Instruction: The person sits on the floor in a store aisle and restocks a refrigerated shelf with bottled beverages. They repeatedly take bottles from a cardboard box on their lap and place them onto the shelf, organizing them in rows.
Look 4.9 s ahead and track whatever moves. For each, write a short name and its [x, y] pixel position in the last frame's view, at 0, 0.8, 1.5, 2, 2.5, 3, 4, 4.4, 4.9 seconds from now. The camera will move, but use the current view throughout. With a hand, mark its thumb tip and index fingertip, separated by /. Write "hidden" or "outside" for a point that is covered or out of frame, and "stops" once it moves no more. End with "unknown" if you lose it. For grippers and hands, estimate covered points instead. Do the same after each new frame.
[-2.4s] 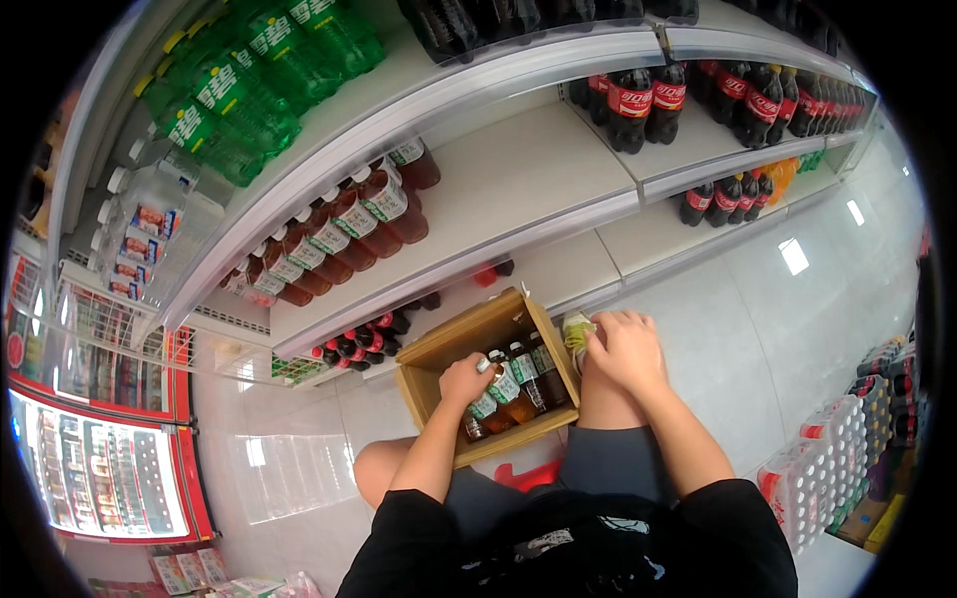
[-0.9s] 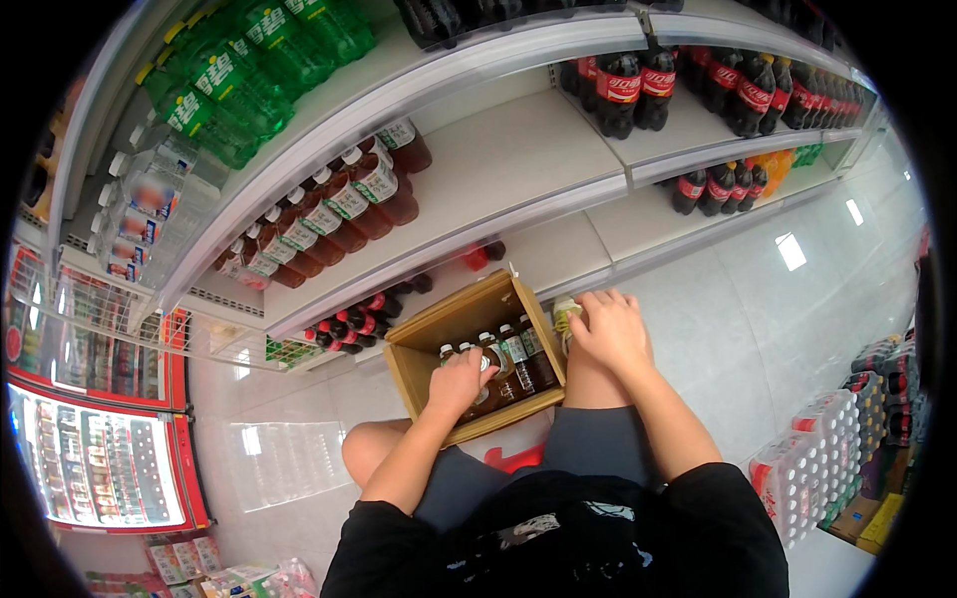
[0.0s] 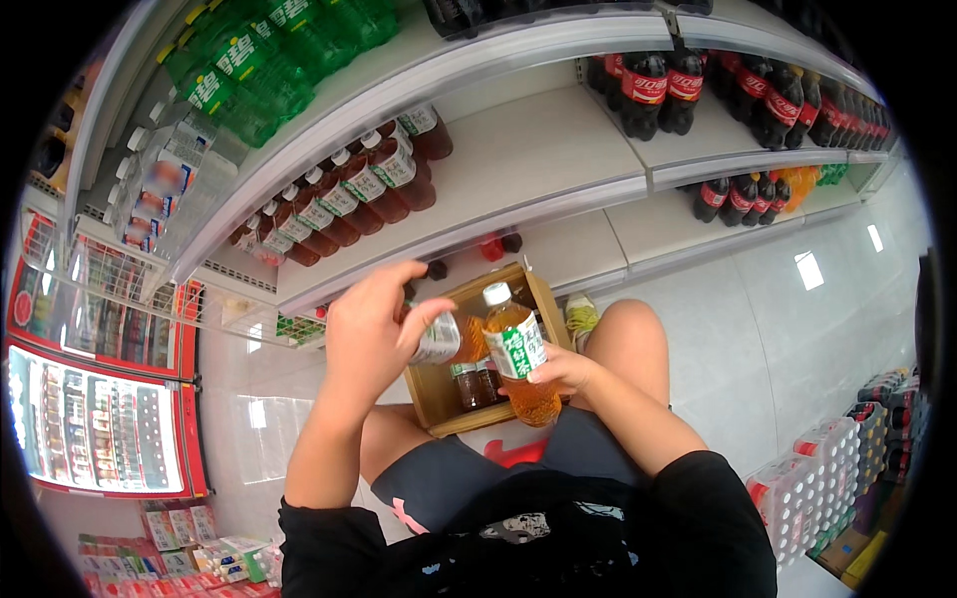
amber tea bottle with green-white label: [446, 338] [482, 282] [430, 146] [413, 145] [420, 153] [427, 140] stops
light golden tea bottle with green-white label: [519, 356] [548, 319] [563, 288] [556, 292] [550, 294] [538, 300] [432, 158] [431, 160] [435, 171]
left hand: [450, 311]/[418, 275] [491, 250]/[473, 221] [437, 150]/[426, 111] [402, 136]/[411, 103] [417, 141]/[431, 111] [536, 292]/[552, 240] [417, 152]/[411, 119] [412, 150]/[409, 117] [425, 168]/[432, 148]
right hand: [527, 379]/[492, 347] [559, 332]/[516, 306] [552, 303]/[545, 277] [544, 312]/[541, 282] [537, 307]/[539, 283] [519, 321]/[529, 275] [521, 315]/[531, 290] [519, 319]/[526, 299] [517, 325]/[523, 305]

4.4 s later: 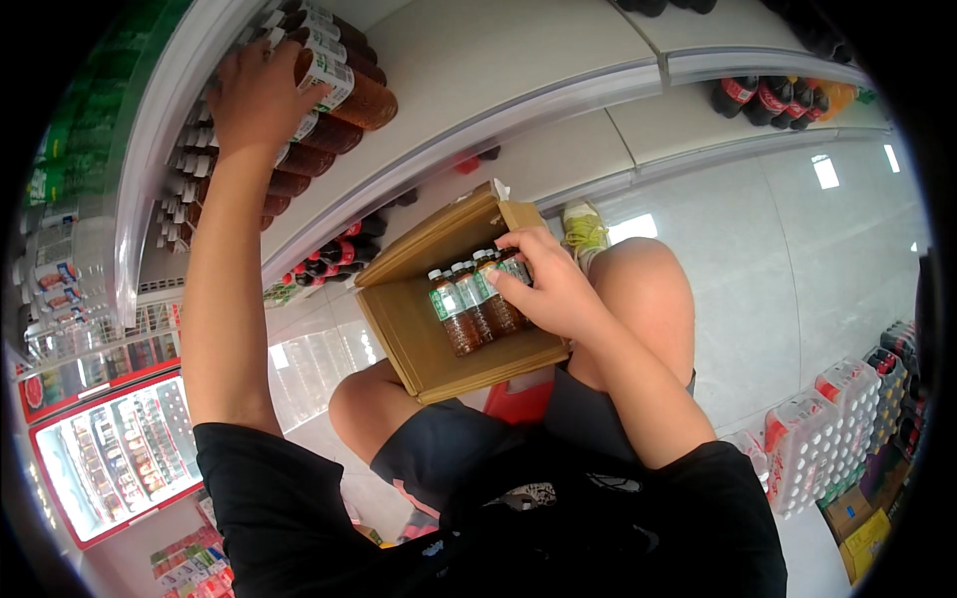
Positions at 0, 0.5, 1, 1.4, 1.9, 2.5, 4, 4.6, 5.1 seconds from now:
amber tea bottle with green-white label: hidden hidden hidden hidden [451, 301] [458, 312] [439, 335] [474, 333] [415, 143]
left hand: [314, 83]/[298, 45] [339, 98]/[343, 70] [460, 260]/[464, 239] [485, 340]/[477, 329] [500, 332]/[487, 317] [471, 297]/[443, 275] [434, 308]/[359, 265] [436, 355]/[453, 307] [376, 202]/[362, 114]
right hand: [495, 277]/[504, 243] [495, 282]/[502, 250] [494, 272]/[502, 249] [494, 279]/[504, 257] [506, 284]/[512, 264] [505, 286]/[513, 271] [484, 375]/[459, 317] [500, 358]/[469, 290] [544, 253]/[558, 206]

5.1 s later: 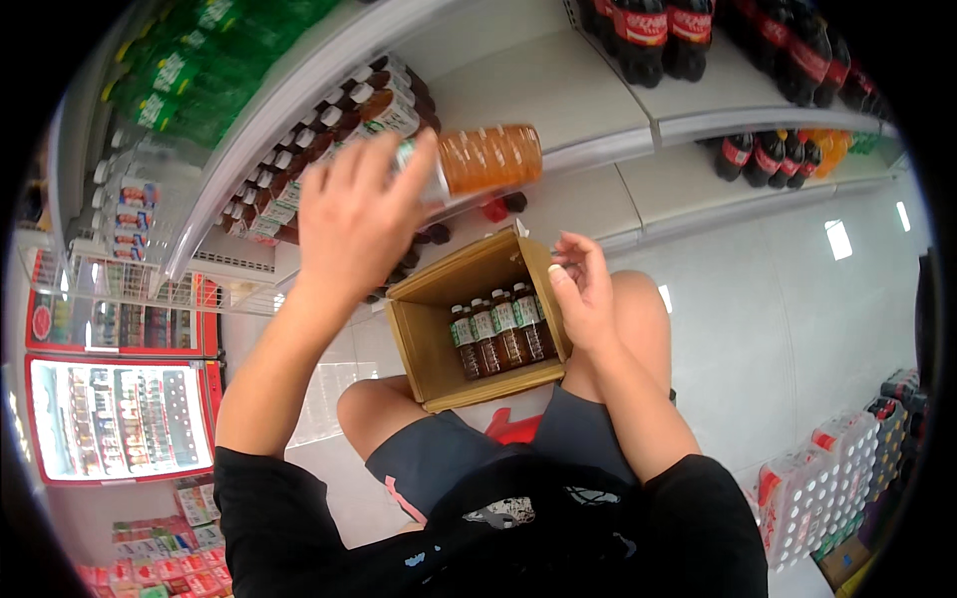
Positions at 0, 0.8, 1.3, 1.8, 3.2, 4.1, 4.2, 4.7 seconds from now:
amber tea bottle with green-white label: [464, 163] [423, 74] [403, 65] [412, 68] [401, 76] stops
left hand: [428, 205]/[433, 138] [416, 63]/[431, 46] [401, 30]/[401, 21] [398, 57]/[412, 50] [385, 358]/[377, 345] stops
right hand: [549, 273]/[563, 237] [564, 296]/[568, 268] [562, 302]/[564, 274] [564, 303]/[564, 277] [503, 338]/[508, 321] [526, 352]/[533, 338] stops

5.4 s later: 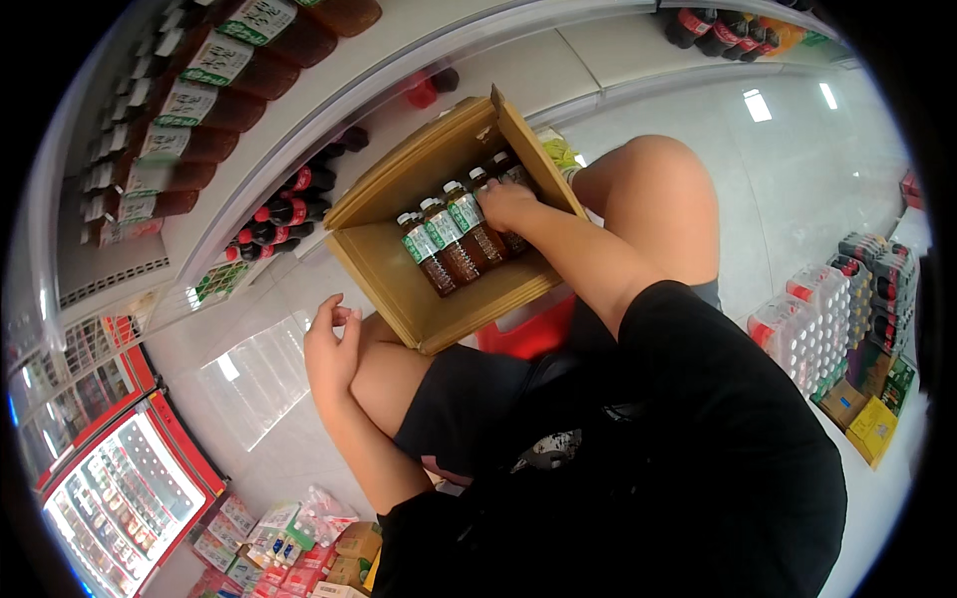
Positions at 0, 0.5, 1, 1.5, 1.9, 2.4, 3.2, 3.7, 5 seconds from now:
amber tea bottle with green-white label: [495, 212] [503, 221] [498, 215] [493, 222] [463, 248] [485, 266] [509, 278] [500, 277] [414, 196]
amber tea bottle with green-white label: [517, 188] [526, 206] [522, 196] [517, 208] [515, 244] [679, 285] [698, 176] [695, 161] [568, 188]
left hand: [355, 315]/[339, 300] [358, 321]/[346, 303] [361, 317]/[349, 298] [363, 304]/[349, 291] [406, 299]/[365, 262] [540, 290]/[465, 232] [548, 306]/[490, 247] [545, 306]/[486, 248] [420, 189]/[382, 167]
right hand: [488, 210]/[484, 199] [466, 192]/[473, 179] [466, 201]/[472, 181] [482, 240]/[487, 215] [457, 257]/[462, 219] [649, 258]/[700, 218] [710, 142]/[722, 119] [745, 174]/[715, 99] [628, 199]/[483, 171]

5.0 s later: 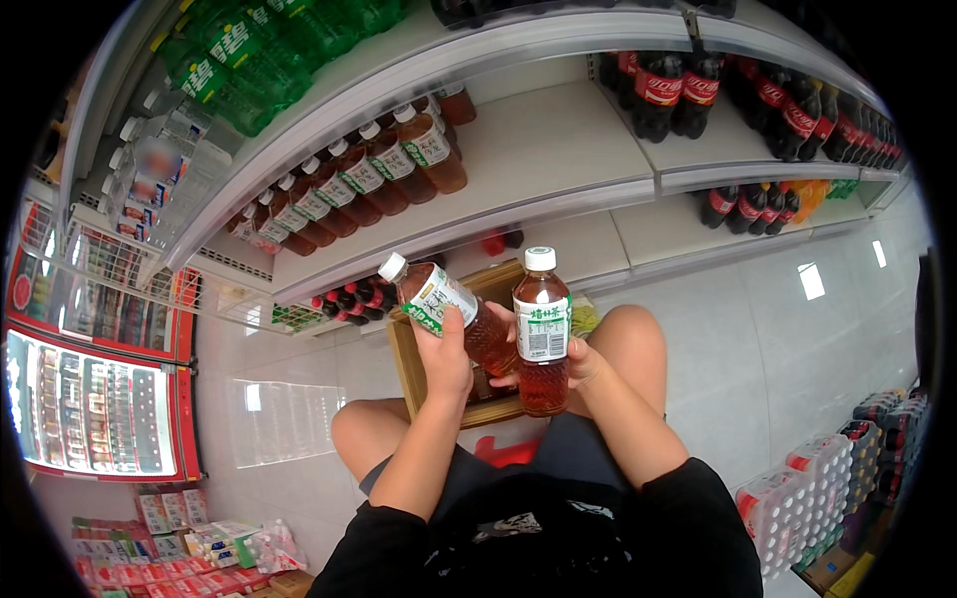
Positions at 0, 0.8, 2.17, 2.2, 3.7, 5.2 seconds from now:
amber tea bottle with green-white label: [450, 311] [483, 320] [442, 104] [443, 107] [456, 110] hidden
amber tea bottle with green-white label: [541, 332] [569, 317] [582, 293] [587, 293] [552, 274] [469, 119]
left hand: [452, 307]/[439, 287] [469, 343]/[466, 276] [430, 93]/[450, 74] [429, 95]/[448, 77] [354, 392]/[349, 388] [375, 389]/[367, 383]
right hand: [572, 343]/[497, 310] [596, 328]/[527, 293] [593, 316]/[560, 283] [596, 312]/[561, 284] [555, 266]/[545, 272] [463, 124]/[483, 97]

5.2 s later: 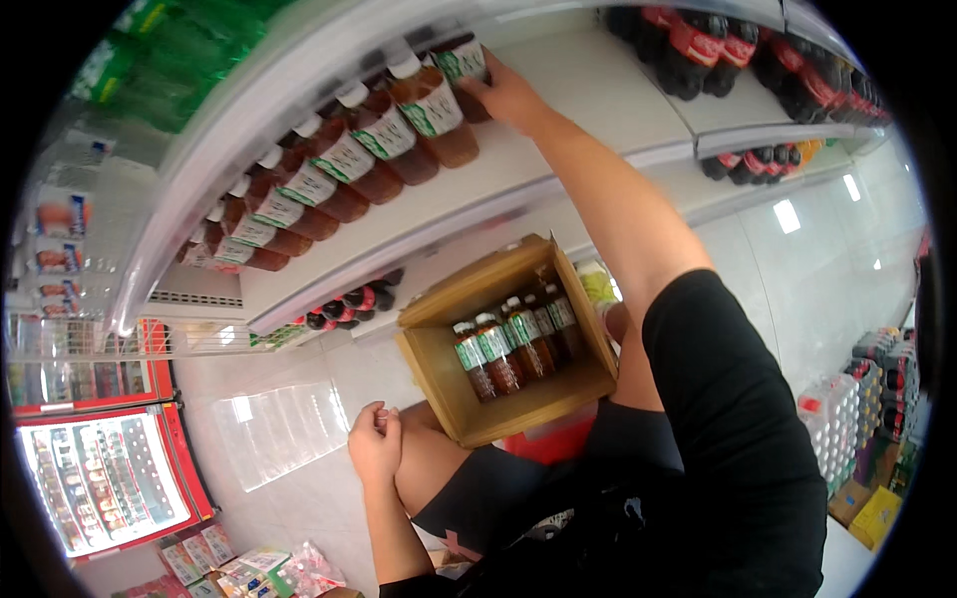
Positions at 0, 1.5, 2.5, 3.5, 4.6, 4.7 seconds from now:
left hand: [393, 412]/[381, 405] [392, 405]/[386, 412] [392, 404]/[386, 412] [391, 404]/[386, 413] [385, 400]/[380, 408] [385, 394]/[379, 396]
right hand: [454, 80]/[473, 48] [586, 251]/[583, 239] [585, 258]/[581, 246] stops

